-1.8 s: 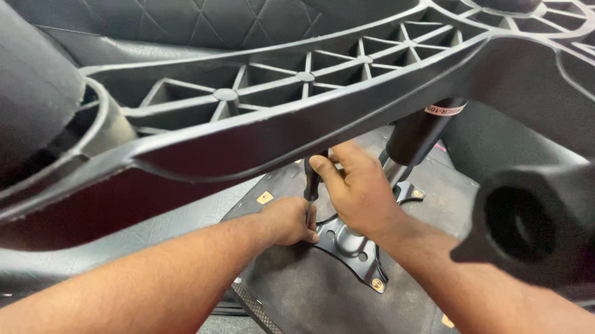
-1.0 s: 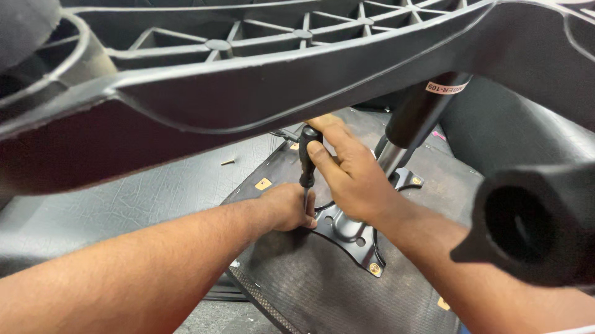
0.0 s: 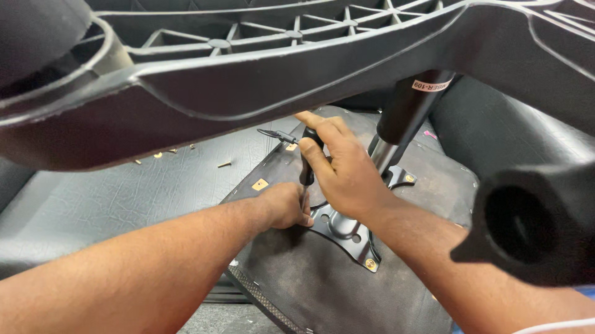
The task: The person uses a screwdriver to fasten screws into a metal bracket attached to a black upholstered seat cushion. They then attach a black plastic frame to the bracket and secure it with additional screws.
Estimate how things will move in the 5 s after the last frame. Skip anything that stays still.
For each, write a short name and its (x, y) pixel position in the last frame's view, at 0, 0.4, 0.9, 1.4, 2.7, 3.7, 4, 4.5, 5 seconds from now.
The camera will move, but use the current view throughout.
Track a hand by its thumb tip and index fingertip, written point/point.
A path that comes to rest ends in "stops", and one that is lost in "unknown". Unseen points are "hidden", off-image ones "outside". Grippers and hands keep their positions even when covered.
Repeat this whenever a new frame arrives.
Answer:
black-handled screwdriver: (308, 170) (313, 170) (313, 171) (323, 172) (312, 178) (302, 178) (308, 183) (306, 186) (309, 182)
right hand: (305, 142)/(300, 111) (303, 156)/(305, 128) (305, 157)/(305, 119) (311, 152)/(328, 122) (315, 153)/(304, 151) (308, 160)/(292, 146) (299, 159)/(303, 140) (296, 166)/(290, 159) (307, 156)/(301, 155)

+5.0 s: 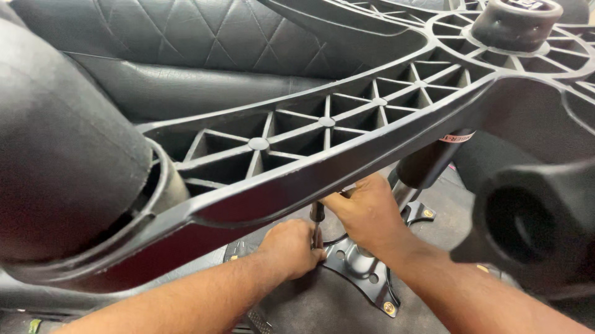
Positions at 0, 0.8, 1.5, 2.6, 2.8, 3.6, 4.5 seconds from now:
left hand: (321, 258)/(316, 252) (317, 261)/(314, 253) (318, 260)/(313, 252) (313, 259)/(312, 252) (314, 259)/(312, 252) (311, 257)/(308, 248) (317, 248)/(304, 246)
right hand: (315, 188)/(309, 186) (315, 185)/(299, 185) (319, 188)/(305, 190) (318, 180)/(306, 182) (316, 179)/(304, 180) (304, 196)/(303, 178) (304, 201)/(301, 179)

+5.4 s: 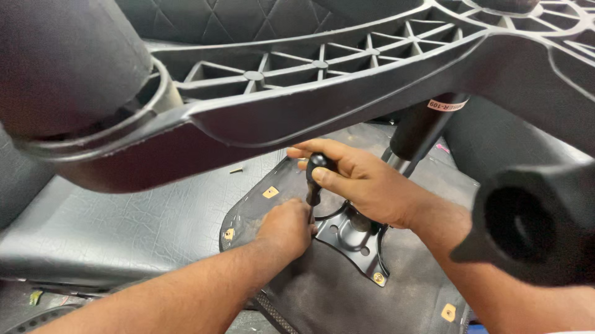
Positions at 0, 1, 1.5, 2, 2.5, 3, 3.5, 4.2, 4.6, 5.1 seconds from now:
black-handled screwdriver: (314, 186) (315, 187) (319, 188) (319, 188) (325, 188) (323, 191) (326, 196) (331, 187) (342, 188) (347, 186)
left hand: (314, 229)/(307, 224) (314, 227)/(309, 222) (314, 232)/(308, 227) (315, 233)/(311, 227) (332, 212)/(318, 214) (329, 215)/(326, 204) (330, 217)/(330, 205) (328, 228)/(321, 215) (335, 231)/(327, 218) (328, 216)/(321, 212)
right hand: (311, 172)/(289, 145) (304, 179)/(302, 147) (324, 185)/(305, 151) (318, 184)/(313, 154) (296, 180)/(315, 179) (308, 176)/(312, 184) (321, 163)/(321, 160) (310, 161)/(311, 177) (325, 152)/(327, 172) (334, 145)/(337, 170)

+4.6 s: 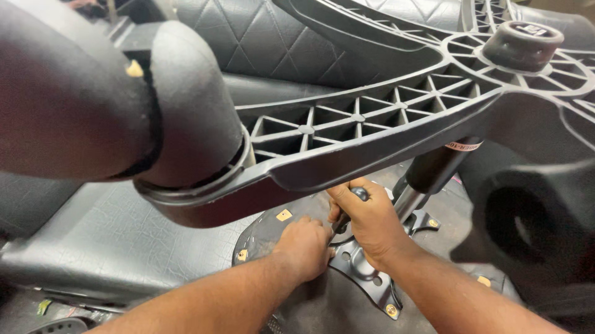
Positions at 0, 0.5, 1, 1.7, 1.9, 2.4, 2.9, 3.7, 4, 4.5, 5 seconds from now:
black-handled screwdriver: (344, 216) (349, 215) (365, 223) (402, 252) (401, 256) (404, 266) (400, 269) (388, 280) (393, 263) (399, 265) (397, 246)
left hand: (334, 256)/(326, 242) (328, 241)/(321, 236) (330, 262)/(319, 243) (368, 296)/(362, 276) (371, 297)/(370, 281) (377, 294)/(371, 285) (373, 296)/(368, 288) (376, 297)/(368, 285) (380, 295)/(367, 283) (375, 289)/(378, 278) (376, 285)/(379, 282)
right hand: (330, 181)/(331, 199) (338, 176)/(340, 199) (361, 169)/(357, 199) (422, 197)/(400, 231) (423, 202)/(403, 234) (431, 211)/(408, 241) (421, 206)/(401, 233) (393, 220)/(396, 258) (409, 203)/(399, 237) (416, 219)/(420, 242) (430, 195)/(416, 219)

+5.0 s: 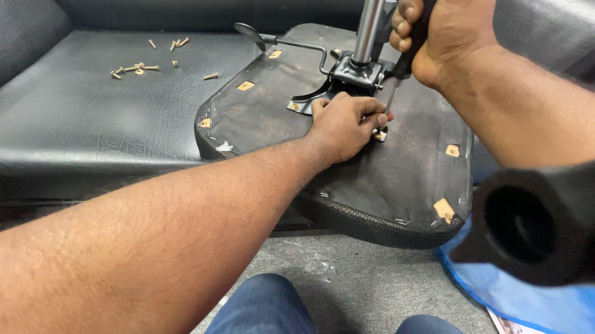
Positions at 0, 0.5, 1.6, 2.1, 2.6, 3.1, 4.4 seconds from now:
black-handled screwdriver: (405, 58) (404, 58) (404, 59) (397, 61) (403, 60) (406, 57) (428, 59)
left hand: (385, 119)/(387, 123) (383, 117)/(387, 123) (389, 118)/(385, 120) (392, 122)/(381, 122) (391, 126)/(379, 123) (391, 132)/(379, 125) (392, 120)/(378, 105)
right hand: outside/(425, 2) outside outside/(422, 4) outside outside/(420, 4) outside outside/(435, 8)

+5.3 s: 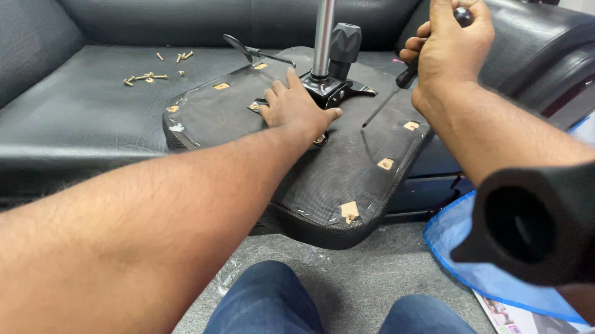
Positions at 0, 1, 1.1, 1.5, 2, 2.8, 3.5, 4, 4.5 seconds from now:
black-handled screwdriver: (409, 74) (415, 83) (415, 80) (409, 84) (426, 86) (438, 71) (438, 74) (422, 67) (428, 73)
left hand: (339, 114)/(290, 75) (348, 119)/(320, 80) (343, 115)/(324, 73) (308, 118)/(326, 75) (366, 95)/(317, 66) (343, 75)/(325, 70) (396, 137)/(395, 126) stops
right hand: outside/(441, 6) (436, 4)/(444, 19) (446, 1)/(452, 13) (439, 3)/(441, 20) (452, 0)/(459, 23) outside/(459, 17) outside/(455, 24) outside/(442, 9) (463, 1)/(447, 22)

